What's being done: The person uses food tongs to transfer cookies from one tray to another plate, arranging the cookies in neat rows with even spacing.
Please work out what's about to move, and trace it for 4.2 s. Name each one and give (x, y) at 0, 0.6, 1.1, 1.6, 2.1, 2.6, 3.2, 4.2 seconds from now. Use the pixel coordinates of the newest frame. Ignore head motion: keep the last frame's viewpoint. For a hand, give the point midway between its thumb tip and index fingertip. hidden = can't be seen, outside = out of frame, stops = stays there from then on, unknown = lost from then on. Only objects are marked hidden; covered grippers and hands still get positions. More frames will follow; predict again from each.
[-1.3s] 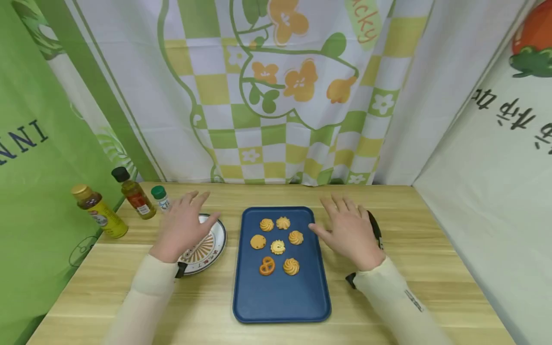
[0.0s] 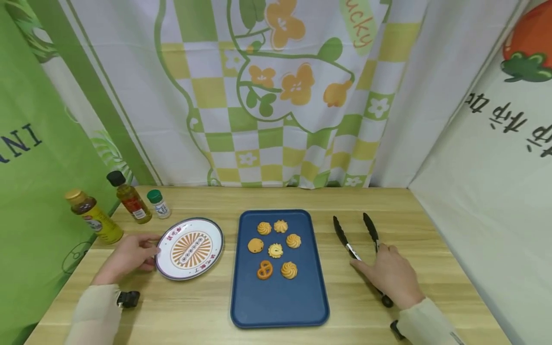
black-tipped metal tongs: (364, 249) (361, 237) (325, 228) (293, 232) (284, 232) (282, 232) (274, 228) (220, 226)
swirl cookie: (264, 228) (264, 228) (264, 228) (264, 228) (264, 228) (264, 227) (256, 224) (203, 223)
right hand: (370, 252) (369, 242) (338, 234) (309, 234) (299, 234) (296, 234) (289, 231) (238, 229)

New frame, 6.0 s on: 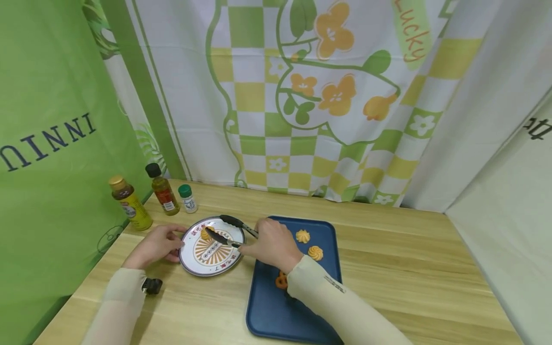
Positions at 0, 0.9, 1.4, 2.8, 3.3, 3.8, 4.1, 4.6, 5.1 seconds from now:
black-tipped metal tongs: (238, 235) (288, 242) (317, 246) (329, 250) (330, 250) (321, 245) (309, 243) (282, 239) (253, 240)
ridged flower-shaped cookie: (303, 236) (303, 236) (303, 236) (303, 236) (305, 235) (297, 230) (286, 228) (258, 226) (230, 230)
right hand: (254, 245) (302, 248) (330, 253) (343, 257) (343, 257) (335, 253) (323, 250) (296, 246) (267, 246)

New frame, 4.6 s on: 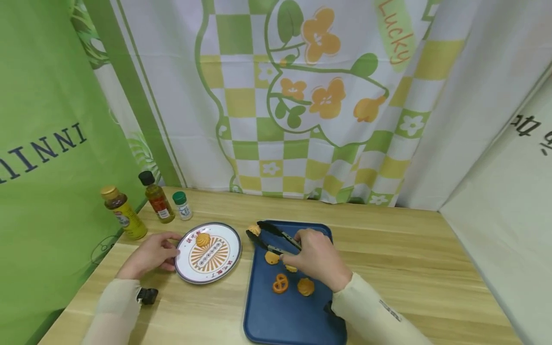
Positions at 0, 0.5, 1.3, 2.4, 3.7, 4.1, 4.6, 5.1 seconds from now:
black-tipped metal tongs: (278, 242) (248, 245) (240, 245) (268, 254) (297, 267) (296, 266) (292, 261) (281, 250)
ridged flower-shaped cookie: (254, 230) (225, 235) (218, 237) stops
round cookie with dark dots: (273, 258) (273, 258) (273, 258) (273, 258) (273, 258) (272, 256) (267, 250) (257, 240)
right hand: (291, 249) (262, 250) (255, 252) (284, 262) (315, 274) (313, 273) (307, 265) (296, 257)

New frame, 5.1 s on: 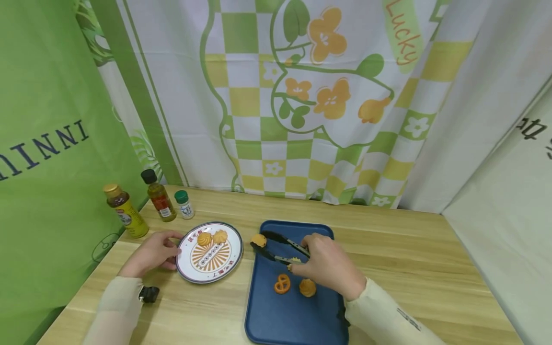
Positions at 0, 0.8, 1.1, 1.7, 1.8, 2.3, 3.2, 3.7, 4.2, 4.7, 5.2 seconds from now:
black-tipped metal tongs: (283, 250) (236, 256) (223, 256) (217, 257) (217, 257) (221, 260) (264, 266) (298, 270) (320, 275) stops
round cookie with dark dots: (259, 241) (211, 247) (198, 249) (194, 251) stops
right hand: (298, 257) (253, 260) (243, 265) (235, 265) (235, 265) (240, 269) (282, 272) (314, 278) (336, 283) (339, 287) (339, 286)

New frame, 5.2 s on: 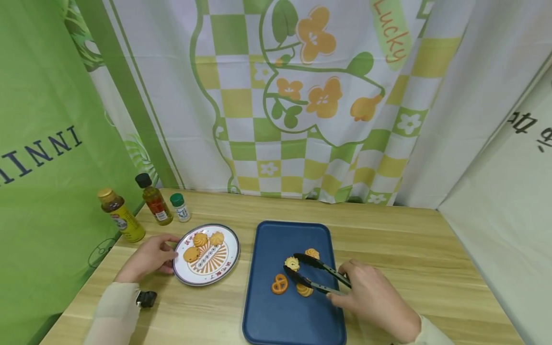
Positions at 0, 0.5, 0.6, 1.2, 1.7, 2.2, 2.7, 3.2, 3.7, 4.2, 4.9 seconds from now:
black-tipped metal tongs: (319, 277) (317, 275) (316, 273) (303, 264) (275, 259) (254, 258) (234, 260) (230, 262) (234, 262) (245, 264) (262, 271)
pale scalloped cookie: (292, 264) (290, 262) (290, 261) (277, 252) (250, 248) (229, 248) (211, 252) stops
right hand: (335, 285) (334, 283) (332, 282) (320, 271) (291, 266) (269, 263) (252, 263) (248, 268) (252, 266) (262, 270) (279, 280)

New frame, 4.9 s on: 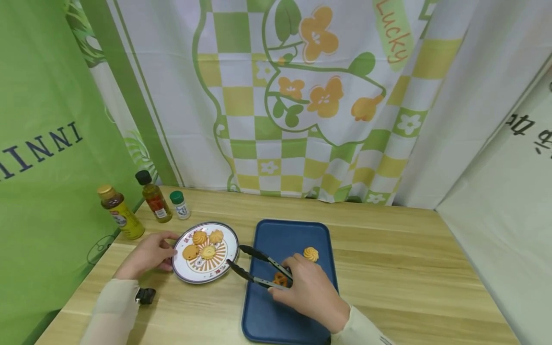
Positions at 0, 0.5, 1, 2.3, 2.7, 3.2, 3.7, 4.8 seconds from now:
black-tipped metal tongs: (261, 269) (283, 267) (307, 267) (338, 273) (338, 272) (331, 268) (317, 258) (259, 256)
swirl cookie: (310, 254) (310, 254) (310, 254) (310, 254) (311, 255) (306, 249) (292, 243) (235, 246)
right hand: (279, 278) (300, 278) (322, 277) (353, 283) (353, 283) (346, 278) (331, 267) (276, 262)

